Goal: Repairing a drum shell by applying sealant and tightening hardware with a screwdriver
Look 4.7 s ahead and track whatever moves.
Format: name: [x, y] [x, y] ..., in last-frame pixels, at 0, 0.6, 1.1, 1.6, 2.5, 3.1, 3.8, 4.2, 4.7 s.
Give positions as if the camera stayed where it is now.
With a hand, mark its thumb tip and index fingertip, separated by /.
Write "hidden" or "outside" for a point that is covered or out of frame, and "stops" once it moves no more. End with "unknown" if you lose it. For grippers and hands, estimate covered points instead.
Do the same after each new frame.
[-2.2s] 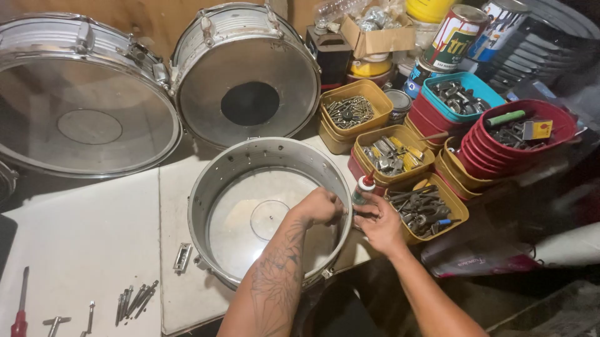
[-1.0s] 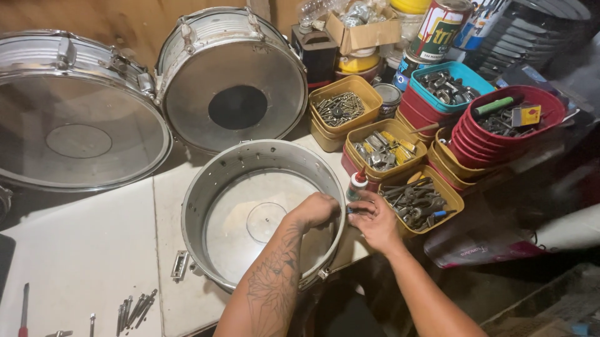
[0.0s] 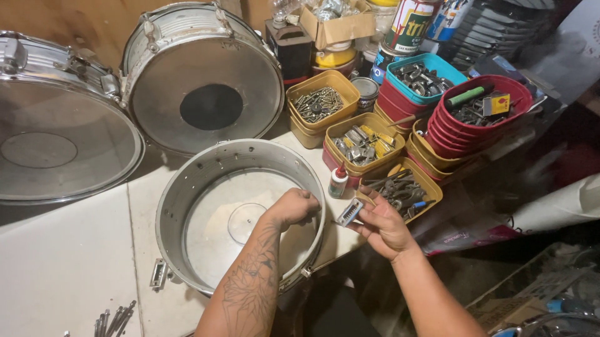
chrome drum lug: [350, 213] [331, 213] [331, 209] [332, 208] [333, 207] stops
left hand: [321, 206]/[317, 210] [320, 206]/[316, 211] [321, 206]/[317, 211] [320, 210]/[319, 211] [320, 210]/[321, 212] [321, 205]/[324, 202] stops
right hand: [359, 211]/[361, 188] [331, 216]/[331, 201] [332, 221]/[330, 208] [333, 216]/[330, 202] stops

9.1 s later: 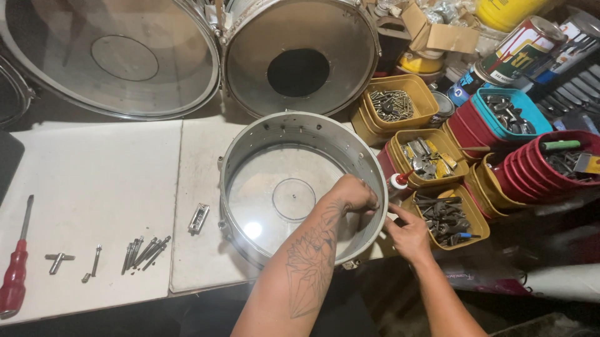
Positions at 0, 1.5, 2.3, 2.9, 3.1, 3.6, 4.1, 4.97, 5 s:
chrome drum lug: [394, 218] [380, 212] [383, 211] [384, 212] [385, 212] [383, 210] hidden hidden hidden
left hand: [380, 206]/[381, 203] [372, 209]/[368, 211] [374, 207]/[370, 212] [370, 211]/[370, 212] [373, 211]/[372, 211] [359, 191]/[356, 194] [126, 203]/[112, 196] [17, 265]/outside [17, 259]/outside

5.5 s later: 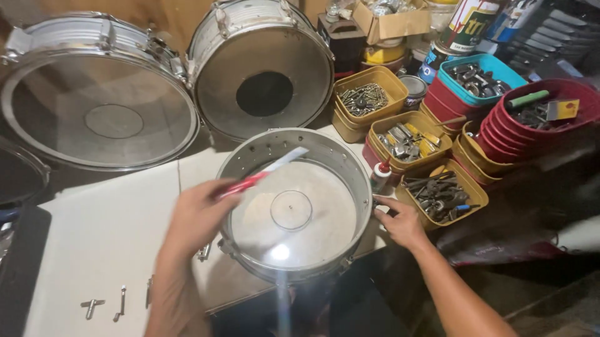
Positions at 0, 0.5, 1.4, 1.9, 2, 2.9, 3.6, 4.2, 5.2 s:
red-handled screwdriver: [251, 180] [298, 200] [304, 200] [305, 204] [305, 205] [304, 206] [305, 202] [306, 202] [307, 194]
left hand: [240, 197]/[237, 181] [290, 203]/[289, 209] [294, 205]/[293, 210] [293, 208]/[295, 211] [293, 209]/[295, 211] [293, 208]/[295, 206] [295, 209]/[296, 198] [316, 203]/[302, 209] [315, 193]/[299, 199]

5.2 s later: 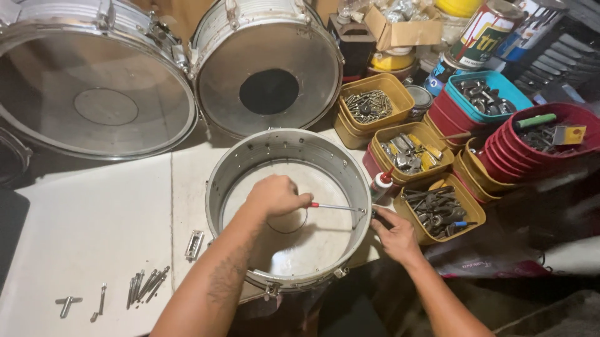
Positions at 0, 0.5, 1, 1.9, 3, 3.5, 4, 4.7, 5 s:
red-handled screwdriver: [307, 203] [307, 217] [319, 223] [315, 217] [315, 216] [312, 214] [312, 209] [313, 215] [316, 215]
open gray drum shell: [289, 208] [287, 211] [292, 223] [291, 230] stops
chrome drum lug: [380, 218] [378, 214] [379, 206] hidden hidden hidden hidden hidden hidden
left hand: [315, 201]/[297, 205] [306, 219]/[303, 220] [319, 227]/[314, 232] [314, 222]/[308, 225] [314, 220]/[308, 222] [309, 221]/[305, 223] [311, 216]/[300, 214] [313, 220]/[301, 228] [316, 220]/[304, 226]
right hand: [372, 221]/[372, 208] [370, 217]/[370, 204] [370, 202]/[370, 191] [365, 208]/[366, 187] stops

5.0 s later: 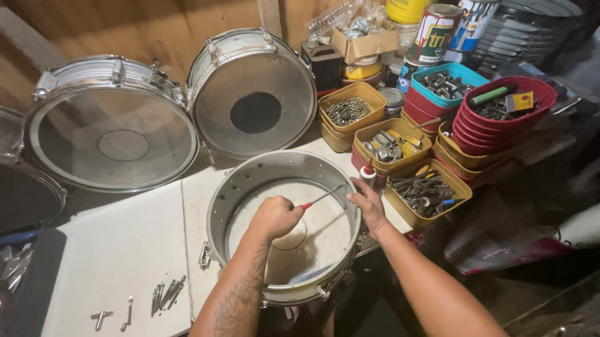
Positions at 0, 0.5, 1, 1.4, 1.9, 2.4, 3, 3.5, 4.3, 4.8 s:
left hand: [303, 211]/[295, 219] [301, 210]/[295, 218] [302, 210]/[295, 217] [298, 216]/[296, 227] [297, 215]/[293, 210] [303, 210]/[293, 216] [303, 214]/[295, 207] [306, 216]/[298, 219] [304, 213]/[298, 224] [309, 213]/[300, 220]

